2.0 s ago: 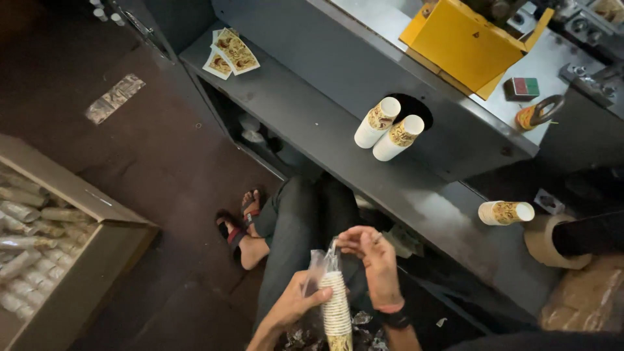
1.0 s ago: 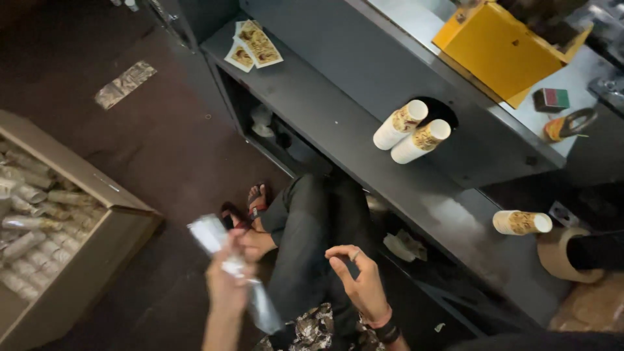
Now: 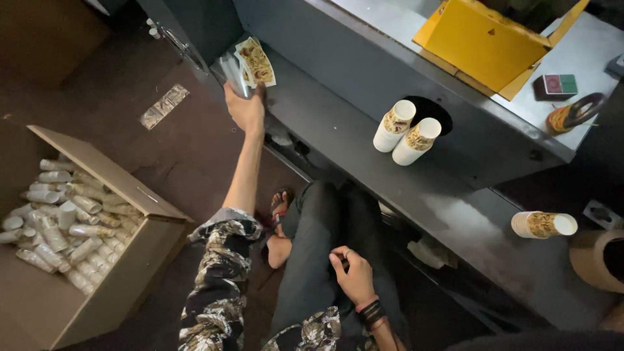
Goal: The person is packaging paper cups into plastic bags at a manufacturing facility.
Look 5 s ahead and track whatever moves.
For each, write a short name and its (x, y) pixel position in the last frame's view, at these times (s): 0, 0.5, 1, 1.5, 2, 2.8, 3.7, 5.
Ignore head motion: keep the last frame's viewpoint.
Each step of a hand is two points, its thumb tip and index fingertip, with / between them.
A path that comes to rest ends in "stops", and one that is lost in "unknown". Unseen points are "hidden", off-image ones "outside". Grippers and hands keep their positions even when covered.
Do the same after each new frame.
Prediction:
bundle of clear plastic bags: (235, 75) (237, 68) (228, 75) (347, 259) (355, 249) (341, 241) stops
flat printed paper cup blanks: (255, 62) (257, 64) (247, 70) (367, 242) (370, 252) (357, 249) (358, 247) (363, 248)
left hand: (261, 82)/(232, 78) (271, 73)/(222, 72) (251, 91)/(237, 81) (354, 258)/(351, 251) (359, 254)/(349, 248) (353, 242)/(350, 235) (354, 239)/(349, 242) (353, 239)/(350, 241)
right hand: (332, 255)/(334, 254) (332, 256)/(335, 255) (334, 257)/(336, 255) (388, 246)/(376, 237) (378, 248)/(370, 247) (368, 247)/(366, 243) stops

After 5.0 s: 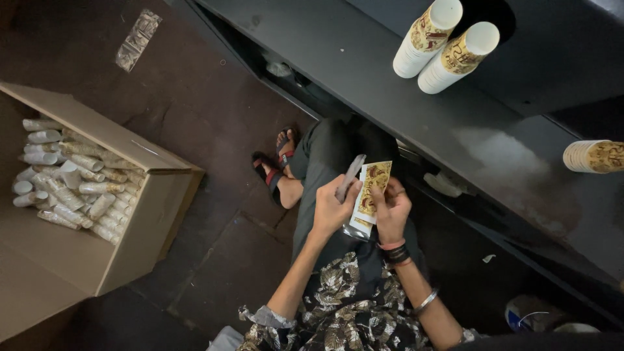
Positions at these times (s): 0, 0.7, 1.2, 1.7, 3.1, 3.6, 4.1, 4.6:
bundle of clear plastic bags: (348, 182) (310, 176) (338, 177) (350, 178) (350, 187) (351, 180) (314, 176) (314, 167)
flat printed paper cup blanks: (372, 192) (359, 185) (364, 194) (369, 197) (370, 200) (362, 209) (343, 194) (346, 189)
left hand: (360, 182)/(356, 185) (324, 172)/(328, 174) (349, 174)/(346, 180) (360, 181)/(349, 186) (365, 193)/(361, 187) (359, 183)/(351, 186) (332, 175)/(334, 173) (335, 169)/(334, 166)
right hand: (376, 188)/(378, 179) (385, 187)/(385, 178) (382, 188)/(377, 181) (380, 187)/(370, 185) (376, 188)/(371, 178) (368, 191)/(363, 185) (362, 195)/(358, 192) (366, 191)/(362, 193)

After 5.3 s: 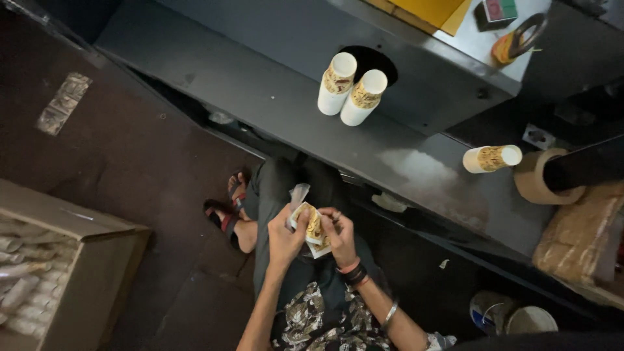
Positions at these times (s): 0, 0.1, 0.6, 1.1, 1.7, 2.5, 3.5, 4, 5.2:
bundle of clear plastic bags: (295, 203) (298, 204) (300, 204) (292, 202) (288, 199) (286, 206) (288, 206) (282, 209) (280, 208)
flat printed paper cup blanks: (312, 228) (313, 228) (312, 231) (309, 226) (303, 222) (308, 217) (309, 219) (295, 214) (293, 211)
left hand: (306, 210)/(303, 211) (308, 210)/(302, 214) (311, 213)/(304, 217) (306, 208)/(303, 208) (302, 208)/(299, 203) (306, 214)/(300, 200) (311, 215)/(292, 192) stops
right hand: (323, 218)/(316, 215) (325, 218)/(317, 214) (317, 218)/(314, 214) (312, 222)/(314, 206) (299, 236)/(305, 205) (302, 232)/(311, 202) (307, 228)/(311, 209) (307, 227)/(308, 222) (311, 224)/(308, 221)

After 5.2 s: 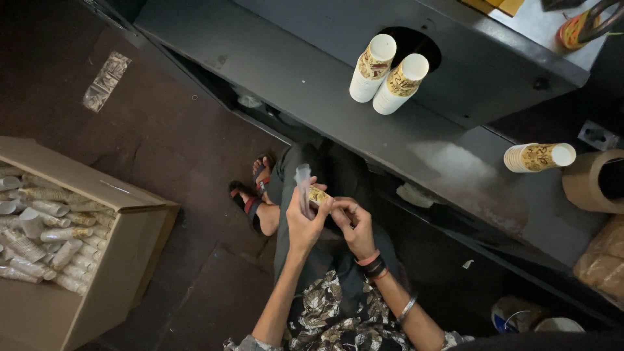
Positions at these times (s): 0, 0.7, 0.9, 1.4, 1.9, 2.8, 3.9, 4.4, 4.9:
bundle of clear plastic bags: (304, 193) (306, 196) (306, 196) (302, 194) (311, 193) (316, 198) (317, 200) (313, 195) (311, 195)
flat printed paper cup blanks: (318, 197) (320, 198) (319, 199) (324, 209) (338, 220) hidden (425, 189) stops
left hand: (330, 199)/(315, 177) (333, 202)/(317, 179) (332, 201)/(318, 179) (322, 194)/(315, 179) (320, 192)/(320, 183) (326, 196)/(327, 189) (329, 196)/(332, 193) (324, 193)/(328, 191) (323, 193)/(327, 190)
right hand: (335, 211)/(331, 207) (329, 216)/(331, 208) (329, 215)/(330, 209) (335, 211)/(330, 207) (346, 217)/(339, 217) (421, 214)/(416, 206) unknown

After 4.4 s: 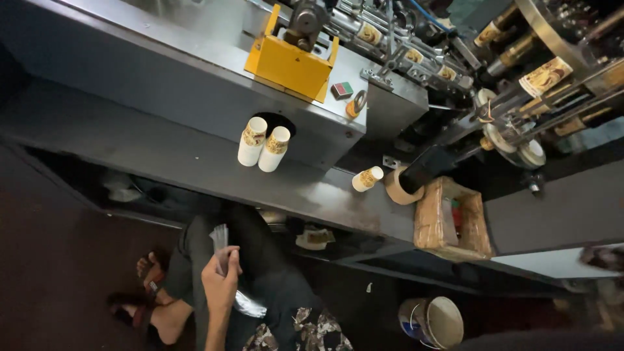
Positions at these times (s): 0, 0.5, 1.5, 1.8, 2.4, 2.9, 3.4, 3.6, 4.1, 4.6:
bundle of clear plastic bags: (223, 257) (222, 257) (208, 322) (256, 288) (249, 285) stops
long stack of paper cups: hidden hidden (285, 257) (333, 227) (345, 174) (325, 134) (315, 133) (314, 134) (335, 129) (335, 163)
left hand: (234, 251)/(237, 249) (233, 251)/(236, 248) (186, 290)/(208, 278) (246, 280)/(280, 278) (244, 261)/(259, 259) (252, 262)/(261, 261) stops

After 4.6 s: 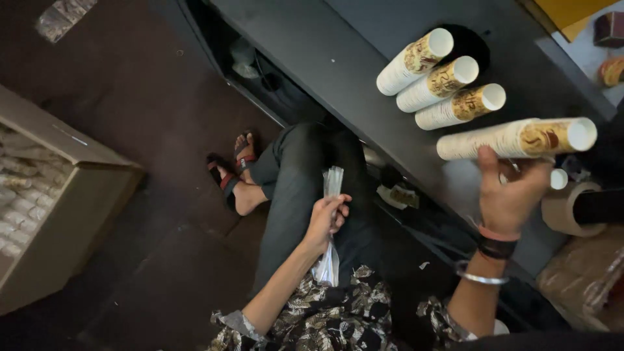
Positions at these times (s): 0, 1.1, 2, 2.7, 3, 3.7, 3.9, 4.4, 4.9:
long stack of paper cups: (517, 139) (576, 120) (607, 196) (507, 153) (515, 152) (529, 160) (557, 169) (565, 173) (500, 189)
short stack of paper cups: (541, 177) (541, 177) (541, 177) (477, 156) (481, 157) stops
right hand: (484, 150)/(521, 140) (522, 145)/(591, 127) (561, 186)/(614, 186) (460, 158)/(482, 156) (488, 155)/(529, 139) (502, 164)/(530, 152) (528, 171)/(566, 152) (530, 174)/(571, 157) (482, 187)/(504, 182)

